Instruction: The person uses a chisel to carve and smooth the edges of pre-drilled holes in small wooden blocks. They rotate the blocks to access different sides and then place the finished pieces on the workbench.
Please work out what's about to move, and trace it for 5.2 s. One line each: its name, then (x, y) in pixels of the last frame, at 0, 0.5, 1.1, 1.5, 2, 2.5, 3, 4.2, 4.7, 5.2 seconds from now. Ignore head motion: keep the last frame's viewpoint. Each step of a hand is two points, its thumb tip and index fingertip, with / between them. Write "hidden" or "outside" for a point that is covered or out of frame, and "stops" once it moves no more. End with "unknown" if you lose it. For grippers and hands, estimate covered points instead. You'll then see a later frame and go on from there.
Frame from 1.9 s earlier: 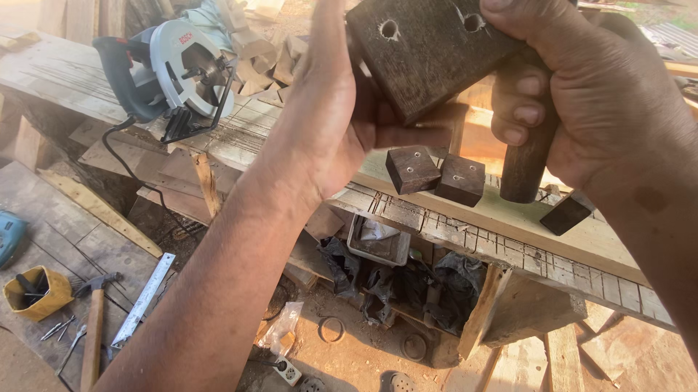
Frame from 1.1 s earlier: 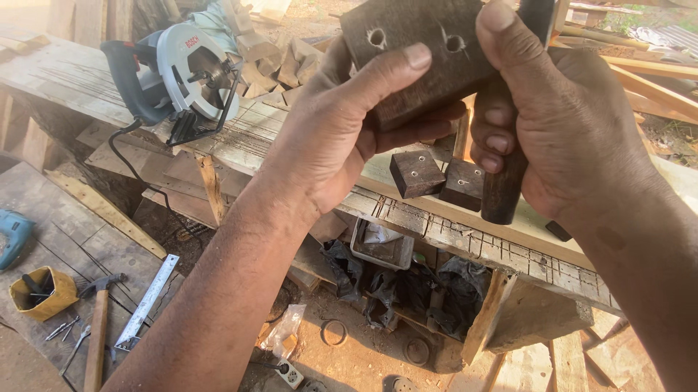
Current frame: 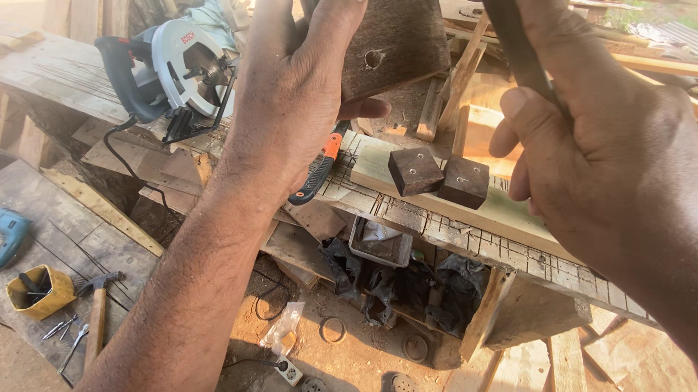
dark wooden block with two holes: (390, 41) (390, 44) (411, 58) (393, 60) (350, 49) (369, 33) (373, 35) (386, 35) (389, 25) (387, 22)
knife-like chisel with dark wooden handle: (534, 76) (524, 107) (529, 149) (547, 145) (459, 323) (601, 142) (554, 133) (565, 144) (596, 88) (590, 124)
left hand: (349, 6)/outside (344, 12)/outside (381, 15)/(383, 0) (355, 32)/outside (300, 12)/outside outside (307, 14)/outside (324, 25)/outside (339, 10)/outside outside/(371, 17)
right hand: (522, 99)/outside (524, 104)/(505, 23) (475, 57)/(482, 113) (551, 45)/(530, 117) (448, 356)/(444, 354) (656, 195)/(612, 209) (612, 175)/(592, 199) (612, 170)/(609, 217) (614, 128)/(605, 173) (640, 144)/(618, 207)

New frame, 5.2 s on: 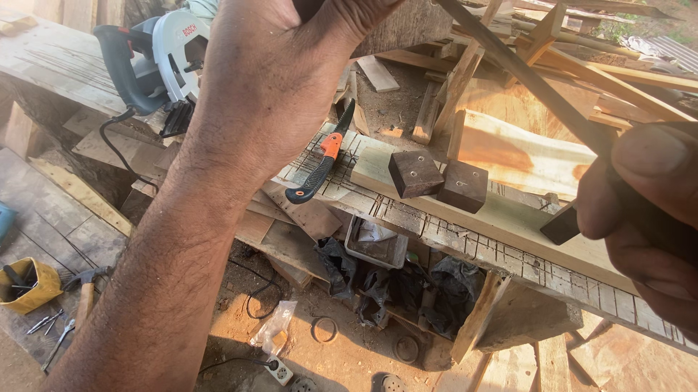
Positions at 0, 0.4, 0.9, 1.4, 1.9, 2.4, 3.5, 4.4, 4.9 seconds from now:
dark wooden block with two holes: (404, 24) (387, 35) (393, 19) (366, 18) (363, 43) (439, 39) (326, 23) (323, 17) (335, 14)
knife-like chisel with dark wooden handle: (589, 133) (577, 142) (593, 126) (581, 141) (571, 134) (554, 120) hidden (487, 151) (498, 148)
left hand: outside/(386, 19) (373, 36)/(385, 20) (358, 6)/(366, 3) (383, 26)/(396, 19) (354, 0)/outside outside outside outside outside/(317, 19)
right hand: (638, 154)/(613, 215) (615, 151)/(607, 204) (644, 152)/(607, 211) (623, 150)/(625, 212) (610, 105)/(621, 133) (498, 6)/(500, 46) (551, 130)/(523, 180) (529, 169)/(513, 213) (538, 157)/(527, 217)

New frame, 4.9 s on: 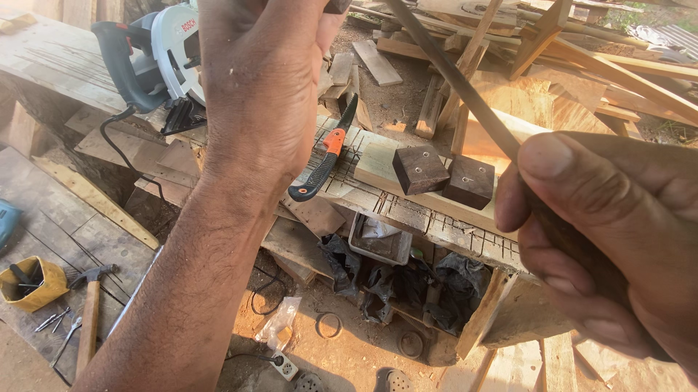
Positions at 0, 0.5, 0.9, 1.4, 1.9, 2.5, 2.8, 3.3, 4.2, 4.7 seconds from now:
dark wooden block with two holes: (337, 5) (375, 8) (412, 10) (343, 11) (358, 9) (369, 5) outside outside outside outside
knife-like chisel with dark wooden handle: (507, 144) (516, 138) (528, 130) (599, 136) (547, 72) (552, 81) (579, 48) (554, 42) (574, 45) (608, 102)
left hand: outside/(319, 10) outside outside outside outside/(340, 5) outside/(337, 8) outside/(305, 33) outside outside outside
right hand: (550, 153)/(537, 215) (609, 83)/(600, 143) outside/(491, 9) (561, 62)/(557, 43) (579, 104)/(530, 24) (541, 100)/(504, 35) (574, 96)/(542, 34) (535, 78)/(509, 28) (576, 56)/(540, 53) (554, 115)/(599, 85)

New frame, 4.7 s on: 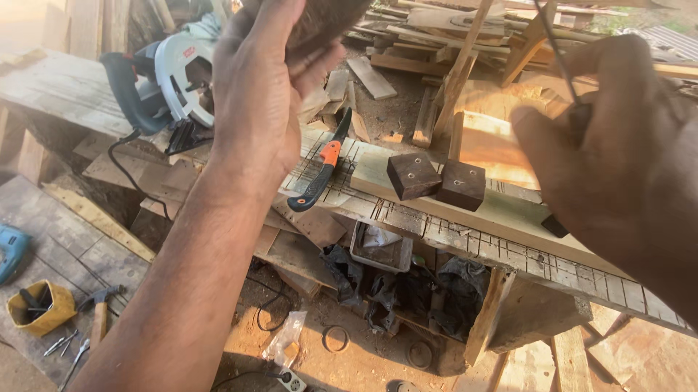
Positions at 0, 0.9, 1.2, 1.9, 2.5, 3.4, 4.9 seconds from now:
dark wooden block with two holes: (325, 22) (340, 27) (412, 29) (379, 67) (382, 77) (397, 80) (364, 54)
knife-like chisel with dark wooden handle: (575, 100) (442, 107) (496, 103) (479, 46) (488, 33) (492, 99) (466, 78)
left hand: outside (311, 2)/(330, 6) (384, 6)/outside (420, 78)/(376, 15) (368, 37)/(364, 33) (362, 19)/(386, 21) (328, 26)/outside
right hand: (527, 114)/(565, 85) (440, 135)/(445, 140) outside/(471, 51) (433, 49)/(445, 92) (453, 26)/(453, 72) (460, 47)/(452, 79) (541, 124)/(500, 91)

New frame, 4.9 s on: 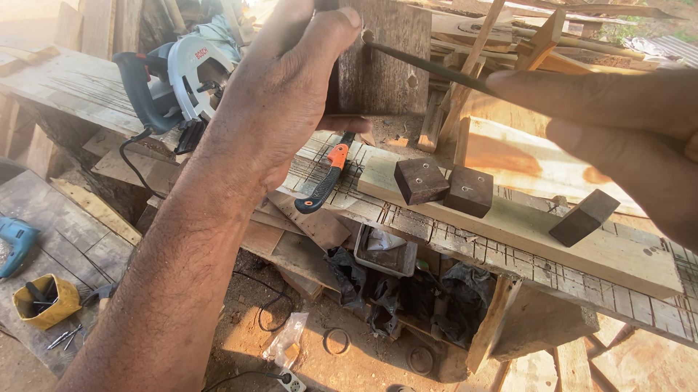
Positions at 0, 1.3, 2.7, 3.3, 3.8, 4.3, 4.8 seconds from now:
dark wooden block with two holes: (380, 60) (378, 51) (378, 33) (385, 35) (377, 34) (383, 31) (375, 45)
knife-like chisel with dark wooden handle: (480, 86) (535, 60) (533, 121) (535, 138) (564, 131) (529, 161) (544, 122)
left hand: (346, 32)/(351, 1) (328, 8)/(353, 3) (350, 5)/outside (349, 17)/outside (340, 5)/outside (334, 3)/outside (330, 10)/(350, 6)
right hand: (555, 133)/(513, 100) (558, 100)/(543, 109) (562, 151)/(538, 91) (567, 153)/(542, 98) (578, 172)/(520, 99) (549, 174)/(512, 97) (548, 130)/(508, 102)

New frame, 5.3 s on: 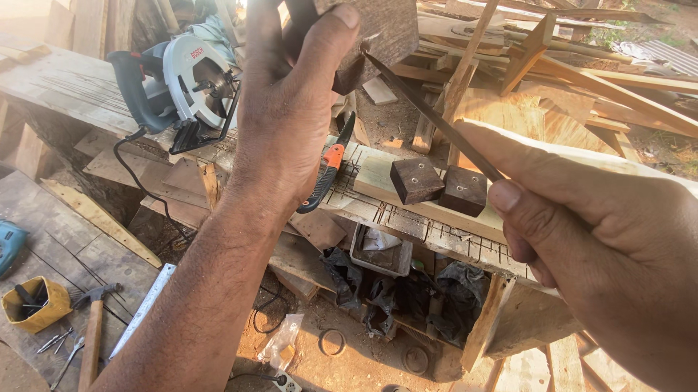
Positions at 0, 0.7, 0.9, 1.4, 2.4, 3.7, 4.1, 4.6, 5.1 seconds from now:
dark wooden block with two holes: (371, 35) (331, 54) (328, 107) (398, 146) (423, 166) stops
dark wooden block with two holes: (556, 227) (556, 227) (556, 227) (556, 227) (604, 206) (370, 43) (353, 51) (426, 59) (416, 67)
knife-like chisel with dark wooden handle: (489, 172) (600, 115) (528, 189) (487, 377) (589, 207) (564, 189) (542, 167) (539, 99) (533, 99)
left hand: (346, 29)/outside (309, 43)/(303, 30) (306, 101)/(311, 102) (391, 128)/(375, 117) (423, 201)/(419, 198) (327, 20)/outside (328, 12)/(366, 11) (386, 22)/(433, 16) (433, 96)/(380, 44)
right hand: (517, 203)/(490, 159) (575, 143)/(565, 118) (550, 247)/(540, 226) outside/(499, 390) (552, 212)/(567, 232) (557, 199)/(572, 211) (543, 192)/(536, 202) (513, 61)/(504, 101) (499, 90)/(485, 110)

